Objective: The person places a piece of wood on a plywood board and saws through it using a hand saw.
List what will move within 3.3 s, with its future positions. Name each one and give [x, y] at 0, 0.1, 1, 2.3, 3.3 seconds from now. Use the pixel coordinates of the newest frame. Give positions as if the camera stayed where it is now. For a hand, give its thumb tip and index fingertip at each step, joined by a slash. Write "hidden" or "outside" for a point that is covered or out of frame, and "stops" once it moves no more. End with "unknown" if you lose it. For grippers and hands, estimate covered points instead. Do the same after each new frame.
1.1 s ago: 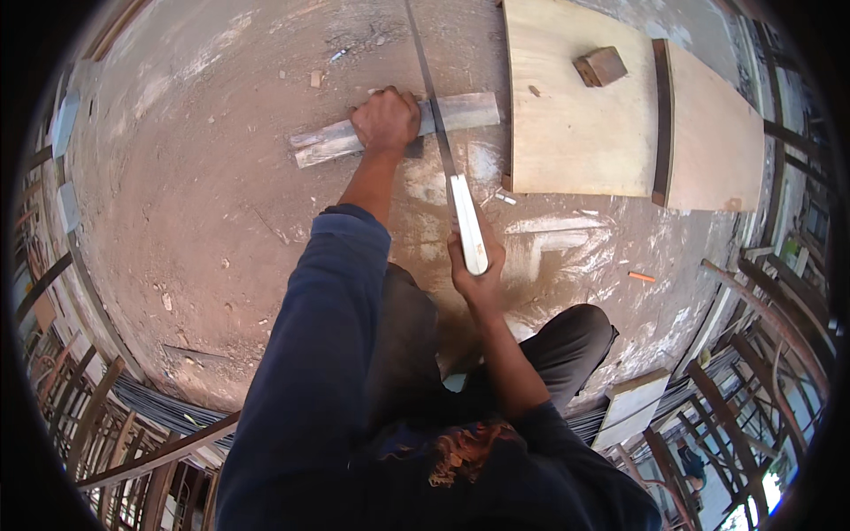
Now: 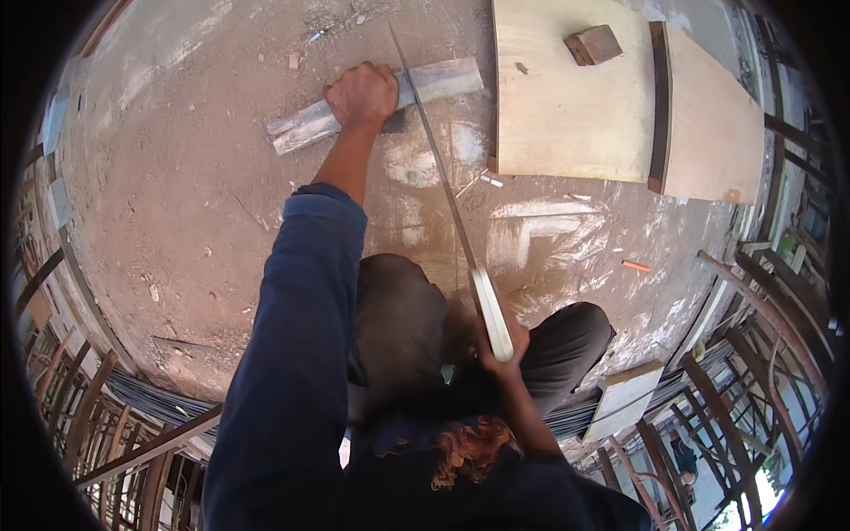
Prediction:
hand saw with white handle: [452, 203] [458, 214] [456, 216] [438, 125] [462, 222]
right hand: [478, 306]/[489, 280] [483, 317]/[494, 288] [482, 324]/[493, 292] [456, 201]/[466, 170] [495, 333]/[506, 302]

